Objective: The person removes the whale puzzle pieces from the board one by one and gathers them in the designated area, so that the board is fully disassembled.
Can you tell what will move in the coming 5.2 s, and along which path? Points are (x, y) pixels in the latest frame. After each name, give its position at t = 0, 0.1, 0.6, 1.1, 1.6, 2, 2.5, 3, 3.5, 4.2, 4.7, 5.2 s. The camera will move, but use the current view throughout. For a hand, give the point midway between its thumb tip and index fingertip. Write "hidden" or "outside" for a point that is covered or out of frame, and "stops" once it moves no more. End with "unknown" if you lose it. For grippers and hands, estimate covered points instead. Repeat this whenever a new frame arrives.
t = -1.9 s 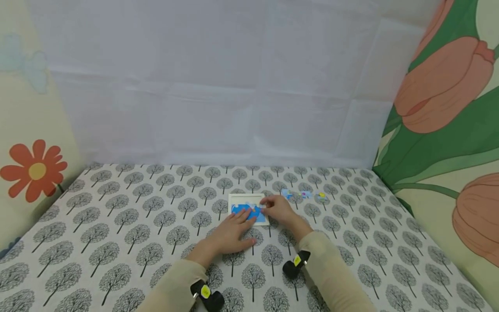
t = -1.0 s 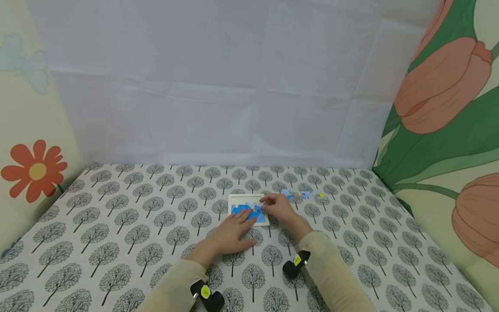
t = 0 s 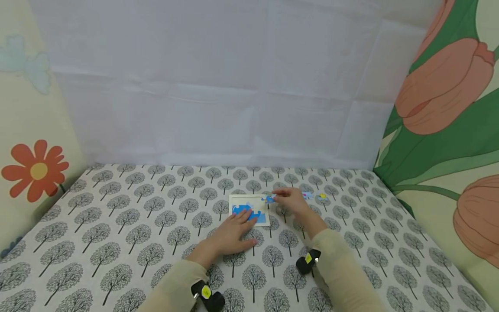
blue and white puzzle piece: (270, 199) (272, 198) (296, 196) (316, 200) (326, 205) (327, 208) stops
right hand: (257, 194) (261, 193) (282, 192) (303, 195) (313, 200) (314, 202) (313, 203) (314, 201) (298, 189) (256, 191) (240, 201) (237, 205)

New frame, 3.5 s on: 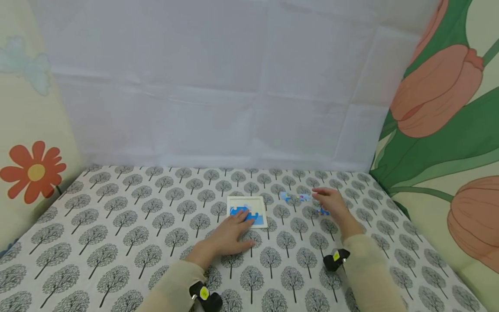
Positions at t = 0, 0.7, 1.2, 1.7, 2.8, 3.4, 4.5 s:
bright blue puzzle piece: (245, 209) (245, 209) (245, 209) (245, 209) (245, 209) (252, 205) (300, 200)
right hand: (296, 191) (253, 193) (238, 202) (235, 207) (234, 204) (240, 199) (287, 195)

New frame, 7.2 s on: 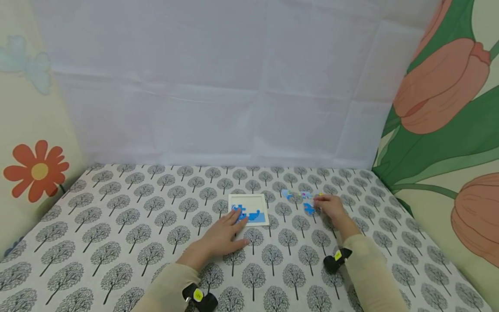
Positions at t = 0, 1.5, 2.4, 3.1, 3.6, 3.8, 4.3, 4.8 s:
right hand: (298, 199) (234, 195) (226, 204) (226, 204) (226, 205) (226, 205) (229, 203) (232, 200)

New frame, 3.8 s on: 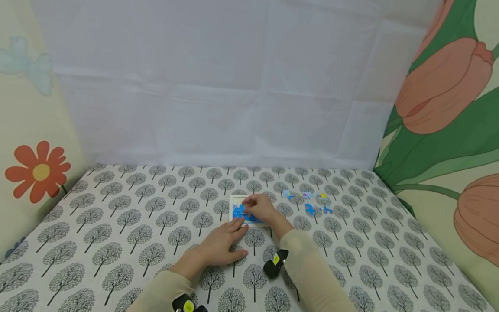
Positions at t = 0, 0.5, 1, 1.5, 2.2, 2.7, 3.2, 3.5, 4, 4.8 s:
blue puzzle piece with pale edge: (239, 210) (241, 209) (243, 207) (257, 199) (290, 194) (293, 202) (294, 206) stops
right hand: (227, 206) (230, 203) (233, 201) (246, 194) (278, 190) (282, 199) (281, 202) (281, 203) (280, 203) (266, 194)

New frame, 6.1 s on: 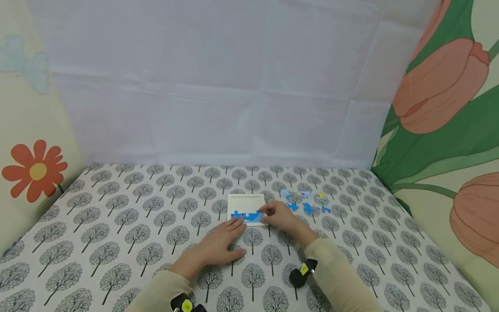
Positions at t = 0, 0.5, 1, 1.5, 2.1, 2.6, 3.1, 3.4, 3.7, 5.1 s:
light blue corner puzzle piece: (258, 217) (259, 216) (259, 215) (260, 215) (260, 214) (259, 214) (260, 214) (260, 212) (264, 210) (330, 215)
right hand: (243, 215) (244, 215) (244, 215) (244, 214) (244, 214) (244, 214) (243, 215) (245, 213) (249, 210) (314, 213)

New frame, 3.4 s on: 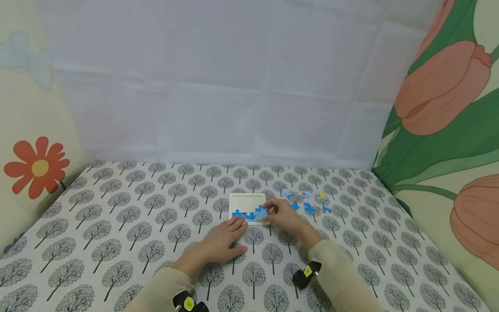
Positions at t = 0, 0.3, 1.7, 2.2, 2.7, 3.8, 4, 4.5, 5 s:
light blue corner puzzle piece: (261, 211) (265, 209) (331, 215) (333, 221) stops
right hand: (246, 212) (250, 209) (315, 213) (318, 218) (317, 220) (316, 222) (316, 221) (313, 211) (285, 202)

